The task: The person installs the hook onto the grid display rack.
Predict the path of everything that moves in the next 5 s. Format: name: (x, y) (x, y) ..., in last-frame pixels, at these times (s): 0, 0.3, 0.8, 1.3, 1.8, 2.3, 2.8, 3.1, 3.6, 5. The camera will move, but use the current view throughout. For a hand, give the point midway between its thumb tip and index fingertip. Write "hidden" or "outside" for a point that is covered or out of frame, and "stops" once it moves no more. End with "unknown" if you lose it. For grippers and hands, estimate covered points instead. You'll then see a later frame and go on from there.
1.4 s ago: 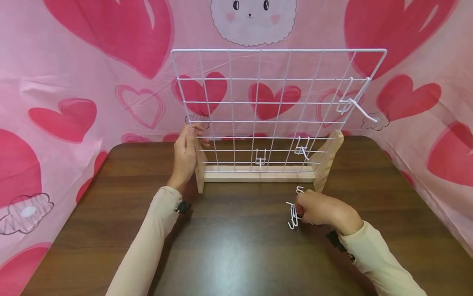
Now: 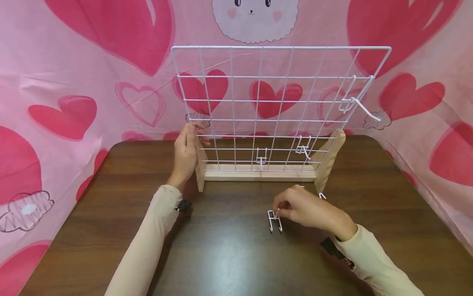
short white wire hook: (275, 220) (272, 211) (263, 210) (267, 211) (265, 215) (263, 194) (250, 173) (245, 161) (240, 147) (245, 144)
right hand: (277, 214) (273, 213) (265, 212) (266, 208) (265, 211) (263, 196) (251, 176) (245, 165) (238, 148) (240, 157)

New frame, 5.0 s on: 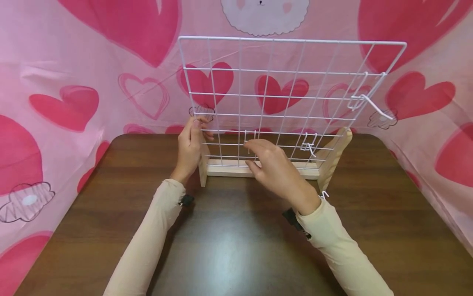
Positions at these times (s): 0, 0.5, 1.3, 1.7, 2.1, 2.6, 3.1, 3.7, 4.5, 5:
long white wire hook: (325, 196) (325, 196) (325, 196) (325, 196) (325, 196) (325, 196) (316, 203) (307, 211) (302, 211) (298, 200)
right hand: (245, 153) (245, 152) (269, 169) (281, 179) (298, 181) (324, 186) unknown

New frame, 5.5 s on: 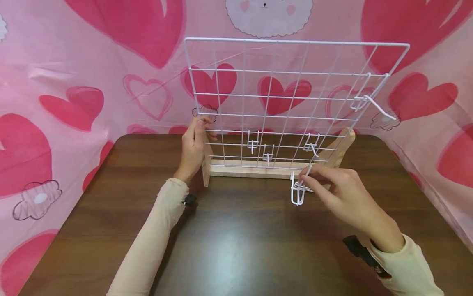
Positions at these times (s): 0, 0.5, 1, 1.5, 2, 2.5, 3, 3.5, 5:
long white wire hook: (299, 188) (299, 176) (298, 163) (288, 137) (286, 124) (282, 108) (281, 106) (279, 113) (278, 114)
right hand: (304, 182) (308, 172) (306, 157) (298, 132) (296, 118) (294, 102) (288, 105) (283, 129) (303, 181)

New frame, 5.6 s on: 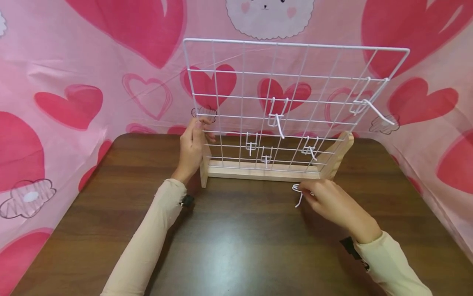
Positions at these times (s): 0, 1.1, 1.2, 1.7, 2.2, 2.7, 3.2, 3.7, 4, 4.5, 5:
medium white wire hook: (299, 192) (294, 197) (296, 197) (298, 194) (296, 195) (292, 195) (291, 200) (291, 201) (292, 199) (294, 197) (294, 190)
right hand: (305, 196) (299, 200) (300, 200) (304, 195) (300, 188) (297, 193) (292, 192) (291, 193) (294, 193) (299, 191) (303, 189)

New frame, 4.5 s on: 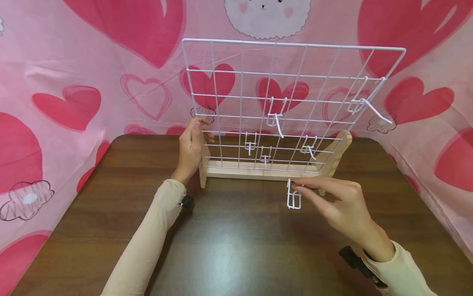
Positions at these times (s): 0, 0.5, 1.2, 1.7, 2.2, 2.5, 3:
medium white wire hook: (293, 196) (294, 188) (261, 172) (236, 125) (221, 97) (225, 80) (220, 88)
right hand: (299, 190) (302, 188) (269, 182) (240, 130) (227, 95) (228, 74) (222, 98)

